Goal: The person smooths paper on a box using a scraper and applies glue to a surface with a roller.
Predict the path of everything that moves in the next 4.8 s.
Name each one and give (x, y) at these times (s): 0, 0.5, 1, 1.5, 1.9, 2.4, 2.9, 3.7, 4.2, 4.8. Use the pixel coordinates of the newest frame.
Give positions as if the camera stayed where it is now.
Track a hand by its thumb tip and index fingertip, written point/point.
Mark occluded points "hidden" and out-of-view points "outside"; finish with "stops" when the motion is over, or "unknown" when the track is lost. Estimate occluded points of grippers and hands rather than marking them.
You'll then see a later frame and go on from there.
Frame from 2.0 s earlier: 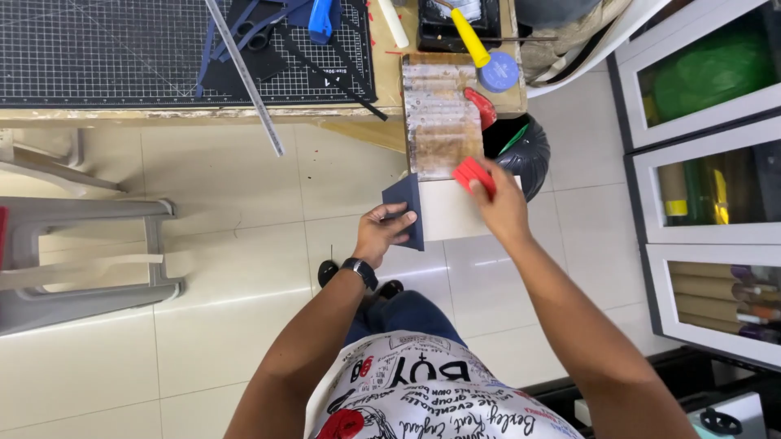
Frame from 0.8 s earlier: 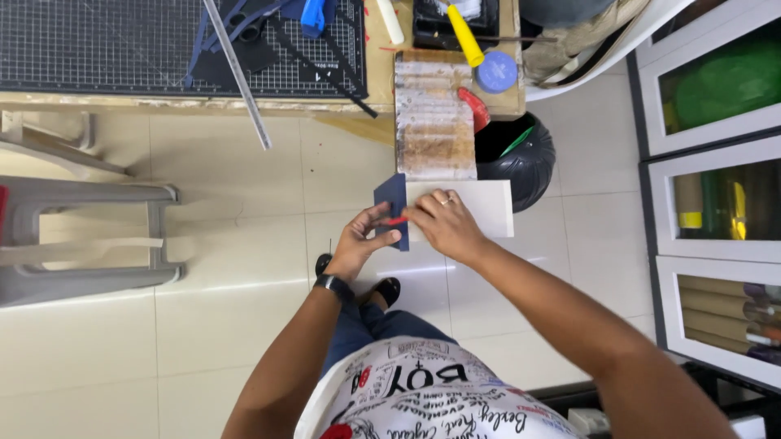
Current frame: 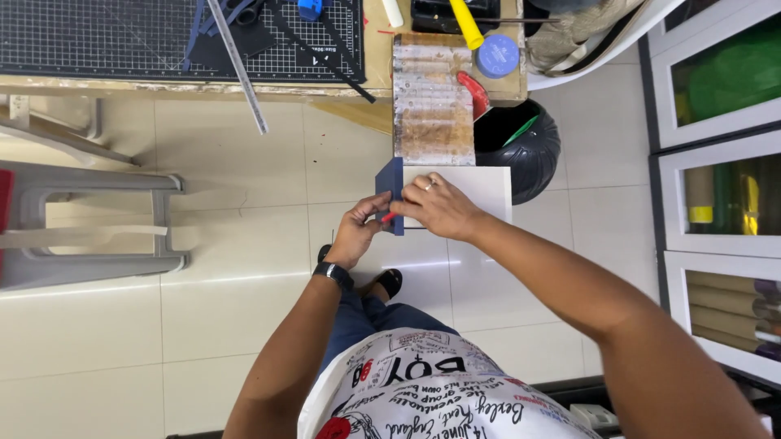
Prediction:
red plastic scraper: (390, 217) (401, 231) (396, 185) (393, 218) (395, 219) (404, 203) (409, 207) (401, 218) (399, 227) (410, 213)
left hand: (382, 225)/(389, 194) (378, 225)/(390, 192) (382, 226)/(385, 188) (385, 223)/(381, 184) (382, 223)/(389, 188) (386, 223)/(389, 189) (385, 222)/(388, 187) (378, 228)/(390, 186) (381, 221)/(389, 186) (403, 229)/(387, 191)
right hand: (403, 210)/(393, 206) (412, 228)/(405, 223) (404, 193)/(403, 186) (402, 222)/(402, 213) (409, 222)/(404, 214) (416, 208)/(413, 200) (421, 214)/(417, 205) (413, 217)/(415, 214) (411, 225)/(410, 221) (418, 217)/(410, 202)

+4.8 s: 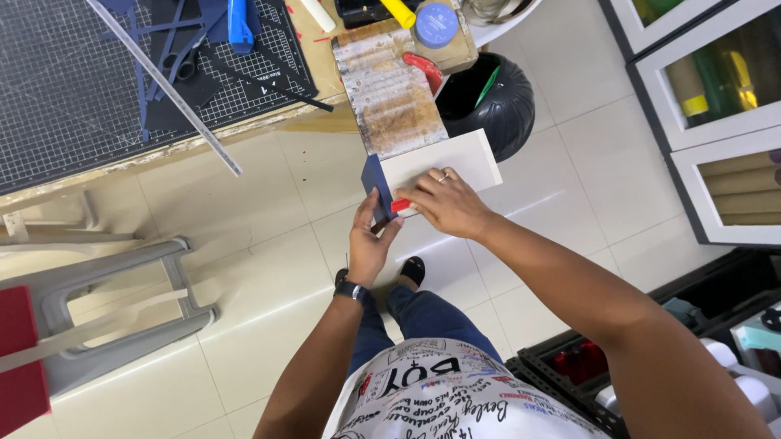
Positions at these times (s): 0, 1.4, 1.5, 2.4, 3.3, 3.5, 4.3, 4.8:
red plastic scraper: (402, 205) (390, 217) (393, 221) (385, 197) (377, 180) (369, 162) (371, 163) (393, 202)
left hand: (401, 221)/(375, 190) (396, 231)/(382, 202) (396, 231)/(380, 201) (400, 236)/(378, 198) (391, 236)/(376, 196) (388, 233)/(375, 195) (375, 232)/(374, 194) (376, 237)/(374, 195)
right hand: (410, 206)/(398, 195) (399, 208)/(384, 209) (404, 211)/(388, 212) (400, 198)/(387, 191) (393, 181)/(383, 175) (385, 162)/(376, 157) (387, 165)/(379, 157) (413, 200)/(401, 196)

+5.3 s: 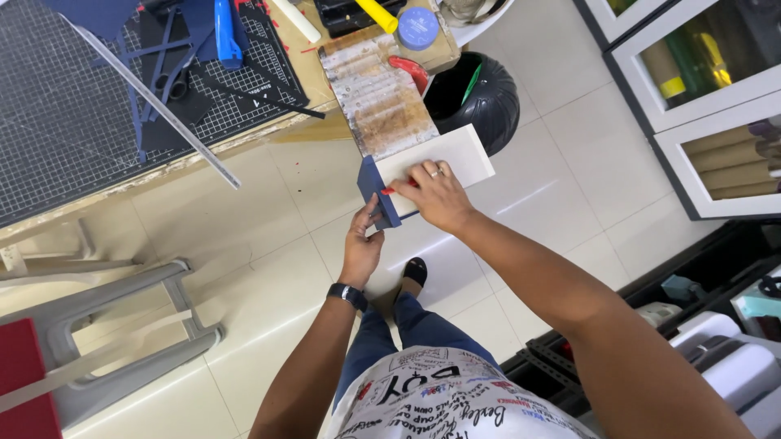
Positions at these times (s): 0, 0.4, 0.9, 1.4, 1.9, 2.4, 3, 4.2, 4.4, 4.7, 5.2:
red plastic scraper: (390, 190) (400, 205) (394, 212) (383, 190) (385, 202) (372, 164) (381, 112) stops
white box with navy paper: (427, 172) (427, 170) (426, 169) (425, 172) (427, 170) (426, 171) (425, 180) (412, 181) stops
yellow-handled glue roller: (370, 5) (370, 5) (370, 5) (370, 5) (370, 5) (370, 5) (370, 5) outside outside outside outside
left hand: (379, 236)/(374, 194) (378, 236)/(373, 194) (380, 235)/(374, 193) (381, 236)/(374, 194) (378, 235)/(374, 193) (379, 232)/(373, 192) (388, 200)/(374, 193) (355, 43)/(352, 12) (352, 28)/(359, 28) (356, 25)/(362, 22) (358, 27)/(363, 24)
right hand: (406, 187)/(393, 183) (413, 203)/(406, 200) (411, 207)/(404, 204) (399, 186)/(393, 185) (400, 197)/(395, 195) (383, 165)/(379, 160) (419, 100)/(431, 62) (372, 13)/outside outside outside outside

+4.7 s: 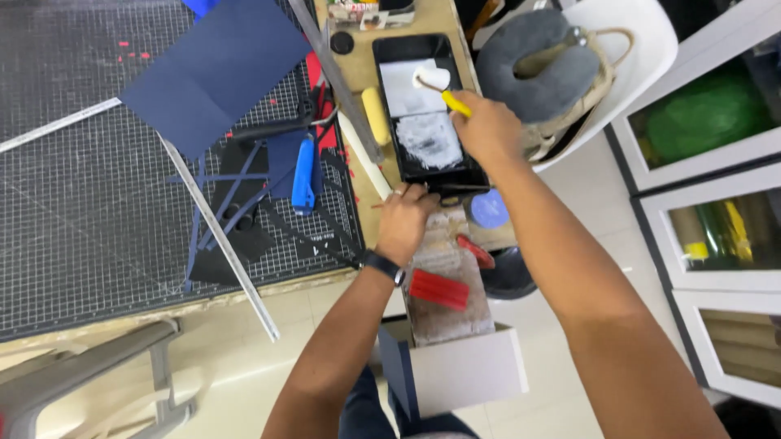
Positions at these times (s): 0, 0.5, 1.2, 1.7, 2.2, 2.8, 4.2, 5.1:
red plastic scraper: (439, 290) (439, 290) (439, 290) (439, 290) (439, 290) (446, 291) (438, 267) (438, 267)
white box with navy paper: (456, 372) (456, 372) (456, 372) (456, 372) (456, 372) (456, 372) (470, 365) (475, 372)
yellow-handled glue roller: (450, 100) (433, 103) (439, 116) (459, 144) (453, 123) (523, 206) (549, 382) outside
left hand: (433, 202)/(439, 199) (435, 203)/(440, 200) (430, 204)/(438, 200) (432, 201)/(440, 197) (434, 208)/(439, 199) (441, 305)/(450, 283) (458, 395)/(403, 349) (460, 401)/(405, 353)
right hand: (457, 113)/(455, 96) (442, 110)/(437, 102) (449, 122)/(442, 115) (470, 142)/(464, 135) (463, 132)/(454, 123) (535, 223)/(530, 196) (552, 395)/(549, 372) outside/(547, 436)

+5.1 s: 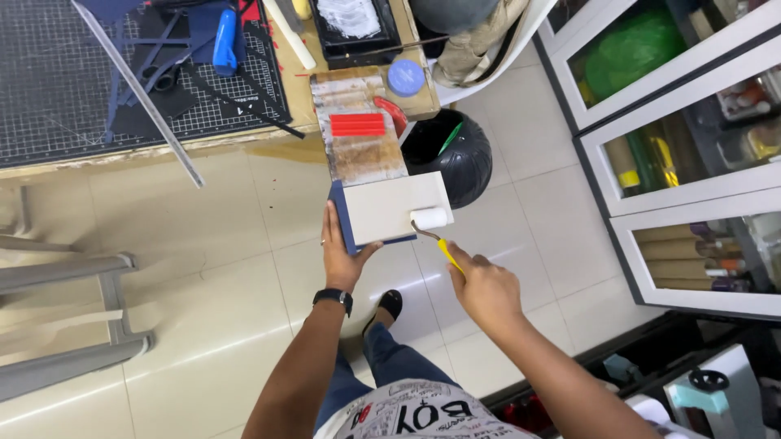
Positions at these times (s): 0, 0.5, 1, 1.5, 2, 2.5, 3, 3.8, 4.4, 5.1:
yellow-handled glue roller: (444, 248) (412, 210) (394, 247) (375, 232) (373, 253) (367, 252) (366, 249) (355, 227) (392, 185) outside
right hand: (454, 270)/(451, 248) (419, 229)/(417, 209) (402, 271)/(401, 248) (381, 254)/(381, 232) (380, 273)/(379, 255) (374, 270)/(375, 256) (377, 265)/(374, 254) (366, 245)/(370, 242) (406, 206)/(408, 188) outside

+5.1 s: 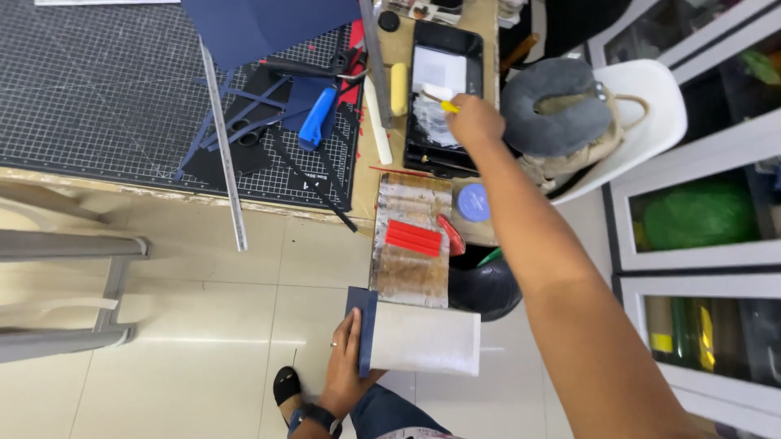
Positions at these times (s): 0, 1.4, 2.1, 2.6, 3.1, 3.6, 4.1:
yellow-handled glue roller: (448, 106) (421, 365) (438, 369) (416, 367) (408, 368) (454, 375) (465, 374)
right hand: (450, 114)/(450, 105) (441, 374)/(428, 367) (457, 381)/(444, 373) (437, 377)/(422, 372) (429, 379)/(414, 372) (475, 388)/(460, 378) (487, 390)/(473, 378)

